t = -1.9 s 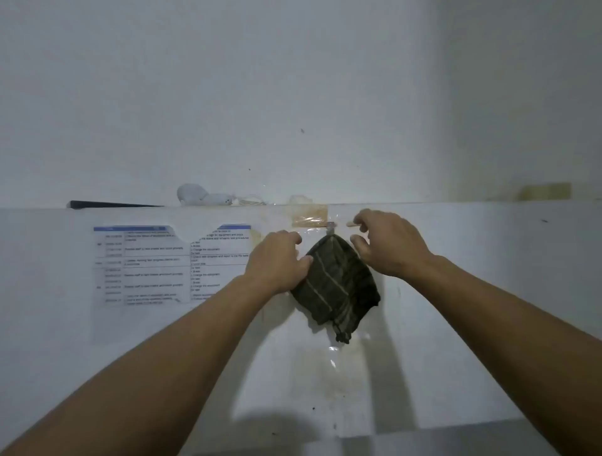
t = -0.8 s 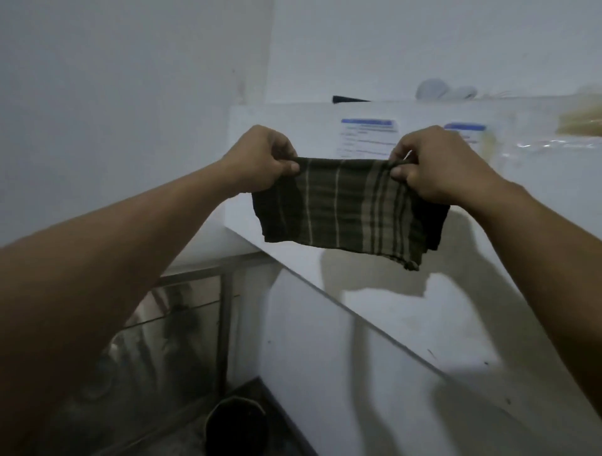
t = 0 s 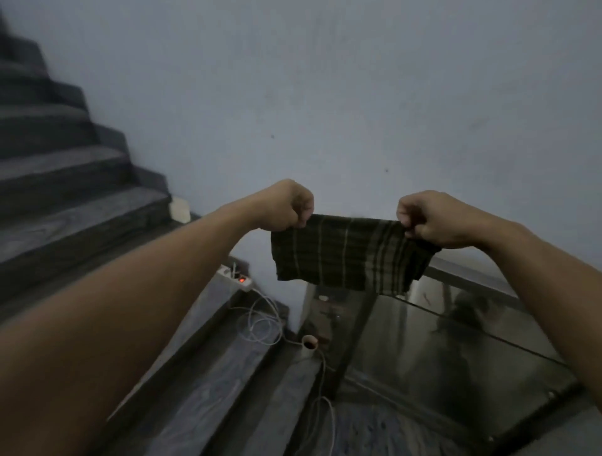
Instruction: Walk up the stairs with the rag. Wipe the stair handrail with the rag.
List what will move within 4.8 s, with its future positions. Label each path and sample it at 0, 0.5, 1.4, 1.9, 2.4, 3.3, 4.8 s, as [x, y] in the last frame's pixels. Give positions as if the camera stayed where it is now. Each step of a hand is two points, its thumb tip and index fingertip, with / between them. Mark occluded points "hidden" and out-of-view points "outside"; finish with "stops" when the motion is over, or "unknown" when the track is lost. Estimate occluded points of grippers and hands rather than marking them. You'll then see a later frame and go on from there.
green striped rag: [350, 254] [189, 197] outside outside outside outside hidden
left hand: [297, 223]/[304, 223] [141, 178]/[151, 171] outside outside outside unknown
right hand: [417, 232]/[406, 229] [227, 169]/[215, 172] outside outside outside outside unknown

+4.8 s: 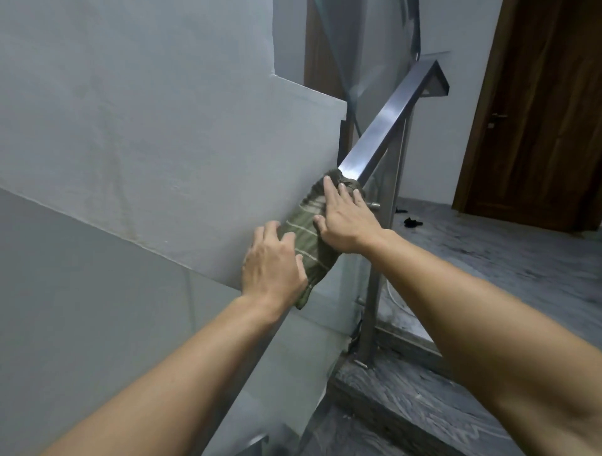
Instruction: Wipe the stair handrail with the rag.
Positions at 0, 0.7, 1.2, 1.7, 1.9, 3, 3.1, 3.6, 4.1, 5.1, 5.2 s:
green striped rag: [312, 235] [301, 241] [281, 276] [244, 326] [226, 357] outside outside outside outside hidden hidden
left hand: [301, 253]/[290, 236] [305, 274]/[272, 243] [281, 312]/[242, 277] [246, 367]/[201, 329] [227, 397]/[181, 358] outside outside outside outside unknown
right hand: [317, 214]/[328, 179] [319, 259]/[306, 210] [300, 293]/[282, 242] [268, 343]/[250, 287] [250, 372]/[233, 310] outside outside outside outside unknown

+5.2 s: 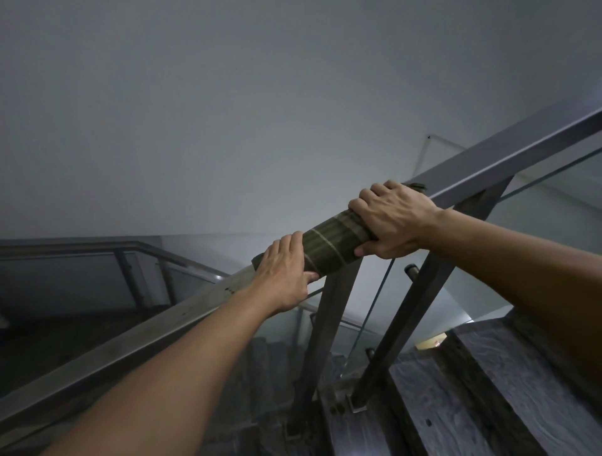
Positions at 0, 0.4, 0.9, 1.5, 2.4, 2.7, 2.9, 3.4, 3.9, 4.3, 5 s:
green striped rag: [334, 240] [301, 258] [238, 291] [173, 325] [99, 362] [69, 380] [54, 387] [22, 405] outside outside outside
left hand: [317, 270]/[304, 230] [285, 286]/[273, 249] [223, 318]/[215, 279] [161, 352]/[154, 311] [88, 388]/[83, 350] [59, 404]/[56, 365] [44, 412]/[40, 375] [13, 426]/[10, 392] outside outside outside
right hand: [352, 253]/[354, 209] [315, 271]/[320, 226] [246, 306]/[257, 261] [175, 341]/[194, 295] [100, 381]/[120, 335] [63, 401]/[91, 352] [51, 407]/[78, 359] [14, 426]/[44, 378] outside outside outside

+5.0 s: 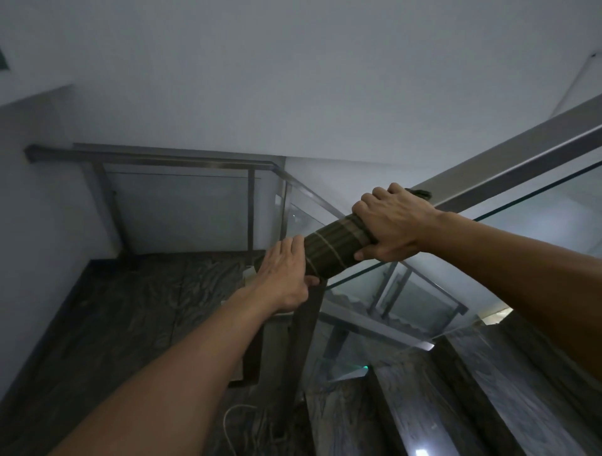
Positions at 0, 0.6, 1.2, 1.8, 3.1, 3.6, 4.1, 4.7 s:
green striped rag: [336, 244] [280, 270] [275, 273] [265, 279] [251, 297] [252, 278] [254, 274] [253, 281]
left hand: [317, 279]/[309, 237] [270, 299]/[256, 250] [263, 302]/[254, 255] [256, 307]/[245, 262] [252, 328]/[253, 284] [242, 315]/[230, 270] [239, 319]/[239, 279] [231, 310]/[243, 279]
right hand: [350, 254]/[357, 216] [284, 283]/[276, 238] [291, 277]/[273, 243] [281, 282]/[266, 251] [243, 299]/[243, 257] [259, 294]/[257, 260] [257, 289]/[258, 262] [240, 297]/[252, 270]

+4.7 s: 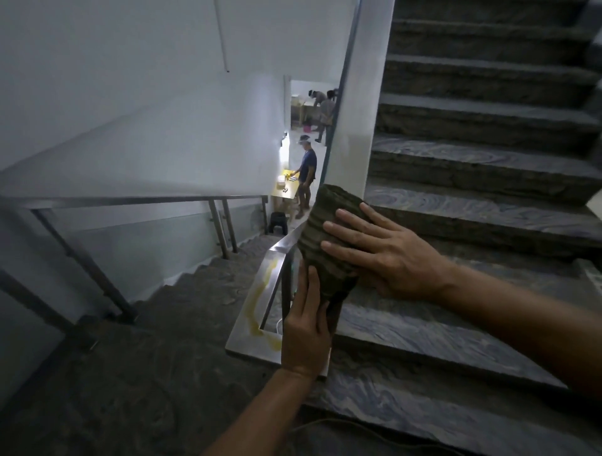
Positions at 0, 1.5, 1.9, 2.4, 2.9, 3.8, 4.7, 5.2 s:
green striped rag: [329, 246] [323, 261] [319, 302] [312, 315] [310, 341] [274, 344] [257, 320] [264, 294]
left hand: [326, 297]/[311, 261] [309, 304]/[309, 262] [296, 321]/[309, 286] [301, 327]/[308, 295] [294, 339]/[303, 331] [254, 350]/[260, 325] [256, 307]/[272, 286] [267, 278]/[281, 265]
right hand: [348, 264]/[324, 238] [333, 279]/[345, 250] [319, 320]/[335, 298] [322, 320]/[336, 308] [329, 347]/[330, 341] [284, 355]/[311, 342] [243, 346]/[259, 335] [232, 313]/[258, 290]

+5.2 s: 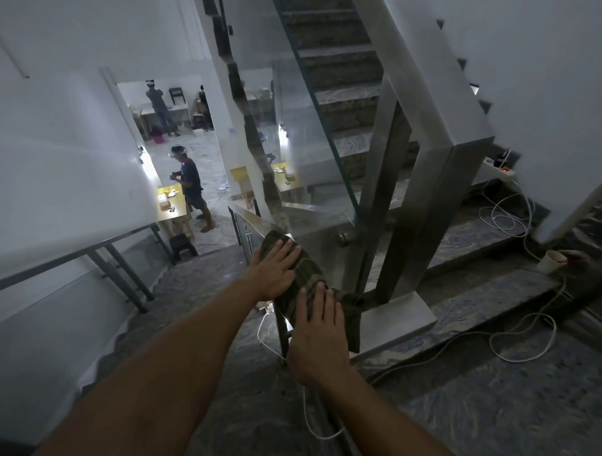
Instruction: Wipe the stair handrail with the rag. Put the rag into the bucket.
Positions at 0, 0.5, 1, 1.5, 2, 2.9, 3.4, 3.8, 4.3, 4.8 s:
green striped rag: [307, 284] [295, 257] [304, 281] [327, 329] [357, 345] [553, 416] outside outside outside outside
left hand: [295, 266]/[299, 245] [286, 252]/[289, 238] [286, 274]/[274, 249] [302, 318]/[289, 295] [350, 384]/[330, 330] [473, 379]/[488, 377] outside outside outside outside
right hand: [286, 329]/[304, 282] [274, 300]/[293, 257] [292, 321]/[302, 279] [325, 386]/[322, 327] [407, 365]/[373, 326] outside outside outside outside outside

